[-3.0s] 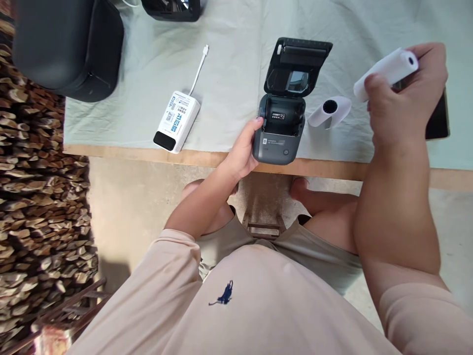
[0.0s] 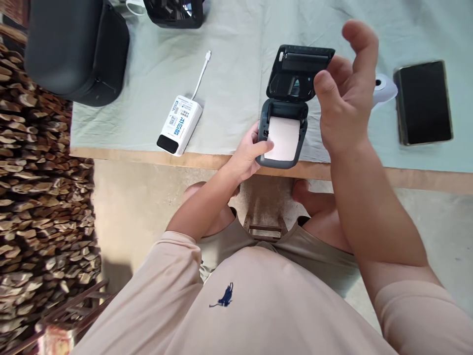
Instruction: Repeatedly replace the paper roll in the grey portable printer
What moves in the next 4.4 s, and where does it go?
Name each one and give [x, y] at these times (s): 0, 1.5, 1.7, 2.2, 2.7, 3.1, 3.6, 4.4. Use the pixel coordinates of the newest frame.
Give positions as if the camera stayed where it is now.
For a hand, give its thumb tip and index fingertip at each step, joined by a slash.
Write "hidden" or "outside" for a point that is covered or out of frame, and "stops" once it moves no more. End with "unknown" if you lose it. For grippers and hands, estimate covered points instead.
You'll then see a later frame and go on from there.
white paper roll with wide core: [285, 128] [280, 150] [281, 150] [278, 150] [286, 126] [284, 129] [288, 128] [341, 94]
left hand: [279, 142]/[272, 128] [270, 116]/[278, 121] [262, 117]/[276, 121] [261, 120]/[266, 129] [268, 121]/[274, 127] [270, 124]/[274, 127] [270, 123]/[273, 126] [265, 119]/[271, 126]
right hand: [313, 81]/[326, 35] [282, 127]/[287, 101] [290, 122]/[290, 98] [282, 143]/[295, 87] [340, 56]/[318, 91] [298, 124]/[286, 119] [297, 134]/[286, 113] [320, 102]/[337, 90]

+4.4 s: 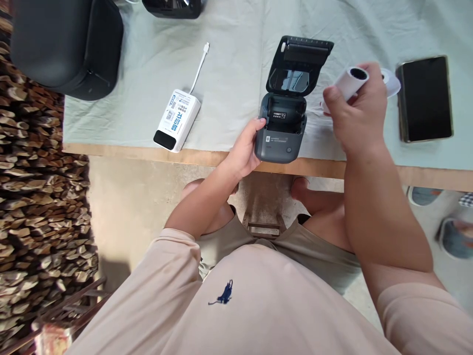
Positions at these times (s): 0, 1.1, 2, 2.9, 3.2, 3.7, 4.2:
white paper roll with wide core: [345, 87] [336, 98] stops
white paper roll with narrow core: [391, 83] [376, 84] [402, 70] [285, 118] [277, 119] [279, 123] [285, 126]
left hand: [265, 115]/[271, 122] [266, 114]/[272, 123] [267, 114]/[274, 122] [270, 117]/[273, 123] [259, 111]/[272, 123] [277, 125]/[273, 120] [280, 142]/[274, 126]
right hand: [321, 97]/[339, 85] [353, 99]/[385, 75] [387, 73]/[391, 68] [284, 125]/[283, 119] [280, 119]/[279, 128] [290, 118]/[292, 121] [316, 72]/[331, 34]

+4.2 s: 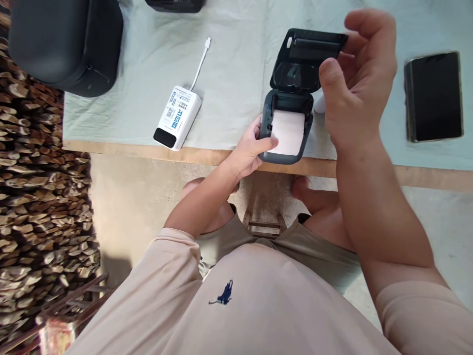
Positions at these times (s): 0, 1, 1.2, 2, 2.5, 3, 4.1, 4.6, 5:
white paper roll with narrow core: [288, 124] [289, 146] [288, 147] [287, 144] [287, 145] [285, 144] [288, 120] [293, 122] hidden
left hand: [283, 141]/[277, 124] [286, 141]/[278, 122] [285, 142]/[279, 123] [286, 130]/[279, 122] [261, 115]/[279, 113] [263, 117]/[271, 123] [263, 114]/[274, 108] [272, 118]/[277, 119] [268, 115]/[274, 120]
right hand: [322, 68]/[338, 28] [294, 122]/[302, 98] [286, 129]/[300, 90] [282, 131]/[297, 93] unknown

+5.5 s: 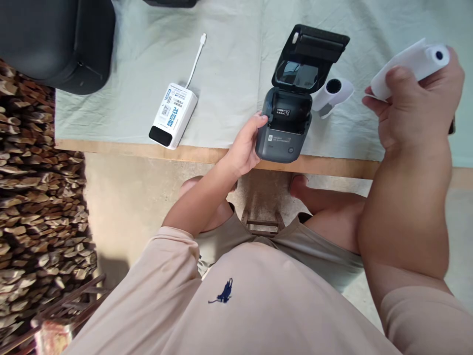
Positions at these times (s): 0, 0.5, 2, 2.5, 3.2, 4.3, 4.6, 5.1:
white paper roll with wide core: [330, 95] [330, 95] [373, 65] [297, 110] [286, 116] [286, 121] [286, 122] [283, 129]
white paper roll with narrow core: [408, 68] [375, 88] stops
left hand: [265, 112]/[273, 112] [266, 113]/[271, 115] [266, 114]/[273, 113] [271, 114]/[275, 117] [268, 111]/[272, 117] [280, 133]/[274, 120] stops
right hand: [377, 86]/[404, 62] [366, 115]/[396, 55] [364, 69]/[392, 31] [289, 125]/[294, 113] [288, 119]/[292, 121] [321, 89]/[352, 25] [310, 62]/[324, 33] [289, 121]/[293, 109]

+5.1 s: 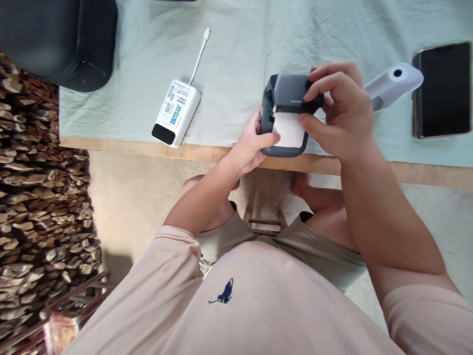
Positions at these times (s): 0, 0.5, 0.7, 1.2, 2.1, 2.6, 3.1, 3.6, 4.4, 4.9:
white paper roll with wide core: [288, 127] [290, 136] [289, 139] [285, 143] [286, 140] [282, 136] [290, 111] [296, 118] [400, 61] [337, 95]
left hand: [284, 135]/[277, 114] [288, 134]/[276, 111] [284, 126]/[278, 106] [278, 105]/[283, 105] [258, 110]/[279, 96] [260, 103]/[285, 98] [270, 109]/[282, 112] [280, 114]/[283, 115] [269, 112]/[277, 116] [265, 112]/[279, 115]
right hand: [295, 119]/[299, 106] [294, 113]/[302, 100] [289, 117]/[302, 78] [286, 120]/[295, 85] [298, 114]/[297, 78] [290, 129]/[304, 75] [357, 33]/[328, 71] [298, 127]/[294, 108] [385, 79]/[389, 57] [325, 116]/[339, 78]

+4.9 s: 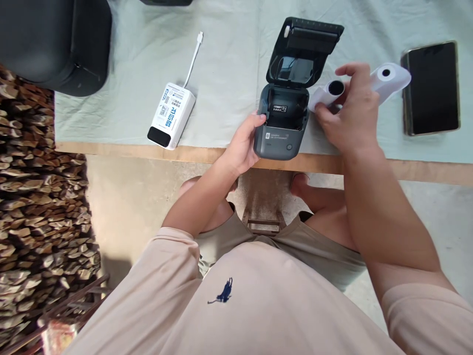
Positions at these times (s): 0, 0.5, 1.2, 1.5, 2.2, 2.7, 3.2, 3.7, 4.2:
white paper roll with narrow core: [384, 80] [384, 80] [393, 68] [421, 56] [323, 89] [295, 109] [288, 111] [284, 114] [281, 115]
left hand: [259, 113]/[272, 116] [263, 111]/[269, 116] [261, 112]/[273, 114] [263, 111]/[273, 113] [263, 112]/[272, 115] [274, 116]/[278, 113] [272, 113]/[274, 117] [267, 110]/[272, 117] [277, 120]/[269, 119]
right hand: [319, 116]/[330, 79] [360, 99]/[409, 49] [377, 88]/[416, 62] [402, 73]/[404, 51] [304, 110]/[329, 75] [285, 125]/[299, 111] [296, 111]/[293, 116] [298, 112]/[293, 112] [291, 129]/[283, 133]

